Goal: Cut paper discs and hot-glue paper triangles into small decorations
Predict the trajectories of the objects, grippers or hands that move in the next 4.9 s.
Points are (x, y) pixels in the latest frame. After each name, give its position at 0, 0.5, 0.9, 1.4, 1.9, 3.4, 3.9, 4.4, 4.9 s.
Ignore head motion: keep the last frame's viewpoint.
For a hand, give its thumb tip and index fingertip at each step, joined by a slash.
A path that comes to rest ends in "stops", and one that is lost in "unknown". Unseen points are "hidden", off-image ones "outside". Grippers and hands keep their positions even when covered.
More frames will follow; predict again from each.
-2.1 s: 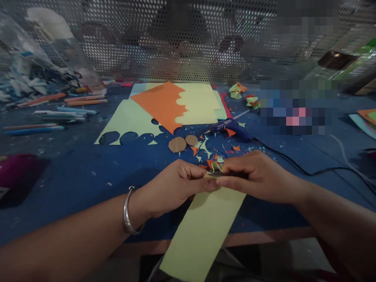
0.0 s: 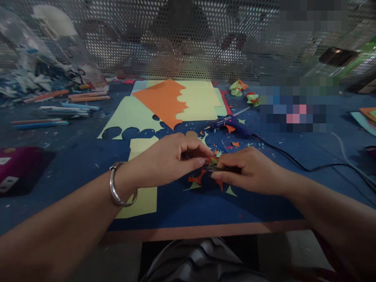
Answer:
small dark thread snips: (222, 168) (234, 148) (225, 145) (225, 145) (225, 145) hidden hidden hidden hidden
thin yellow paper strip: (212, 160) (201, 138) (201, 138) (205, 143) (202, 156) (208, 157) (209, 160) (209, 156) (210, 157)
left hand: (208, 161)/(214, 159) (198, 142)/(197, 139) (198, 145)/(195, 140) (204, 153)/(200, 150) (209, 156)/(204, 153) (216, 161)/(210, 168) (215, 165)/(209, 177) stops
right hand: (213, 177)/(224, 182) (220, 153)/(236, 156) (227, 147)/(235, 144) (208, 172)/(198, 171) (210, 178)/(202, 179) (210, 155)/(214, 150) (208, 157)/(215, 152) (214, 147)/(214, 147) (211, 152)/(212, 156)

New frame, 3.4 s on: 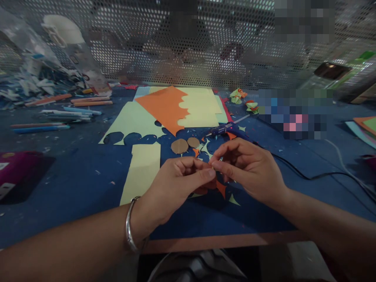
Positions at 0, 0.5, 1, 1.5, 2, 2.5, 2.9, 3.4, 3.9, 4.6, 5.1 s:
thin yellow paper strip: (212, 166) (213, 169) (212, 165) (213, 165) (212, 167) (215, 167) (217, 168) (216, 169) (217, 174) (222, 180) (220, 173)
left hand: (220, 170)/(214, 177) (219, 174)/(213, 186) (219, 173)/(211, 183) (218, 173)/(214, 184) (215, 166)/(215, 180) (219, 168)/(215, 178) (220, 169)/(213, 179) (208, 158)/(203, 160) (211, 170)/(211, 170) (217, 165)/(213, 174) (191, 162)/(196, 165)
right hand: (214, 164)/(217, 159) (212, 166)/(219, 161) (218, 156)/(217, 155) (214, 160)/(215, 165) (214, 160)/(213, 164) (215, 160)/(213, 163) (216, 161)/(213, 165) (213, 163)/(212, 167) (211, 172)/(214, 176) (215, 174)/(218, 177) (214, 164)/(217, 170)

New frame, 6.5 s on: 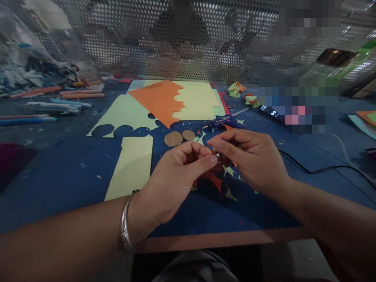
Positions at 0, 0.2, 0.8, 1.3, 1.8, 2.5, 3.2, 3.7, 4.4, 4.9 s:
thin yellow paper strip: (216, 154) (212, 152) (210, 152) (211, 155) (211, 158) (211, 158) (208, 154) (208, 154) (208, 156) (211, 166)
thin blue pen refill: hidden hidden hidden hidden hidden hidden (253, 173) (251, 174) (235, 154) (222, 163)
left hand: (220, 156)/(211, 160) (221, 157)/(210, 159) (217, 158)/(203, 158) (219, 163)/(204, 160) (219, 165)/(204, 162) (223, 163)/(203, 160) (213, 155)/(200, 150) (214, 158)/(204, 154) (214, 159)/(204, 155) (221, 170)/(212, 169)
right hand: (211, 143)/(210, 149) (215, 140)/(209, 149) (213, 146)/(209, 154) (212, 149)/(208, 157) (211, 153)/(212, 159) (210, 155)/(211, 159) (226, 153)/(231, 156) (235, 159)/(241, 163) (238, 159)/(241, 161) (233, 171)/(236, 174)

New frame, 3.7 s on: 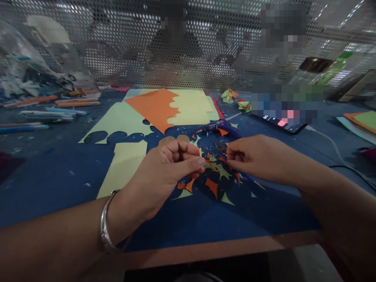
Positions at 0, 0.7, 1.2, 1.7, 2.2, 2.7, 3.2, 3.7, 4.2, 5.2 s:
thin yellow paper strip: (201, 155) (202, 158) (205, 167) (205, 182) (205, 180) (204, 179) (206, 171) (203, 171) stops
thin blue pen refill: (247, 175) (229, 156) (217, 165) (218, 167) (217, 167) (217, 168) (215, 168) (214, 165) stops
left hand: (208, 159)/(197, 156) (207, 160)/(197, 157) (215, 172)/(206, 170) (214, 154)/(205, 176) (214, 165)/(204, 177) (216, 169)/(206, 174) (213, 169)/(204, 166) (209, 169)/(205, 165) (212, 162)/(206, 160) (211, 163)/(208, 157)
right hand: (230, 161)/(237, 165) (232, 160)/(235, 162) (228, 173)/(231, 175) (226, 178)/(230, 181) (225, 176)/(230, 179) (224, 175)/(226, 178) (216, 172)/(220, 176) (216, 170)/(220, 173) stops

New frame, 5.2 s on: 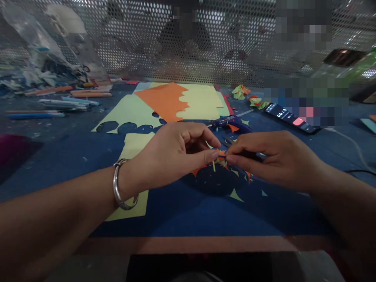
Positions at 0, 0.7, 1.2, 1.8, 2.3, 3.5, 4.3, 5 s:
thin yellow paper strip: (213, 162) (212, 157) (210, 158) (209, 156) (208, 152) (216, 157) (219, 150) (220, 168)
left hand: (222, 155)/(219, 150) (214, 147)/(218, 149) (215, 150)/(213, 149) (213, 156)/(209, 149) (213, 152)/(208, 147) (214, 149)/(215, 150) (216, 153)/(222, 151) (224, 155)/(220, 147)
right hand: (228, 162)/(229, 165) (229, 156)/(228, 162) (228, 159)/(225, 160) (227, 162)/(225, 162) (228, 161)/(225, 162) (224, 159)/(233, 169) (218, 168)/(227, 177) (222, 164)/(239, 178)

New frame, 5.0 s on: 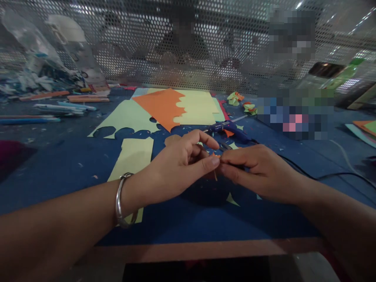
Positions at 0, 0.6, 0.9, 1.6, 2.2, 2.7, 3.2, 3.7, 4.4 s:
thin yellow paper strip: (216, 172) (213, 177) (213, 178) (210, 171) (210, 168) (212, 169) (207, 173) (209, 174) (214, 183)
thin blue pen refill: (222, 162) (216, 165) (217, 167) (217, 166) (217, 166) (218, 167) (218, 166) (217, 168) (220, 172)
left hand: (219, 160)/(216, 152) (217, 167)/(212, 172) (221, 170)/(212, 175) (223, 163)/(211, 171) (216, 169)/(210, 165) (219, 171)/(219, 165) (219, 171)/(219, 162) (214, 170)/(218, 167) (214, 176)/(219, 176)
right hand: (217, 169)/(234, 182) (216, 173)/(228, 185) (216, 173)/(225, 185) (220, 173)/(216, 178) (221, 172)/(223, 178) (221, 172)/(229, 182) (222, 173)/(224, 181) (222, 175)/(219, 182) (221, 179)/(231, 187)

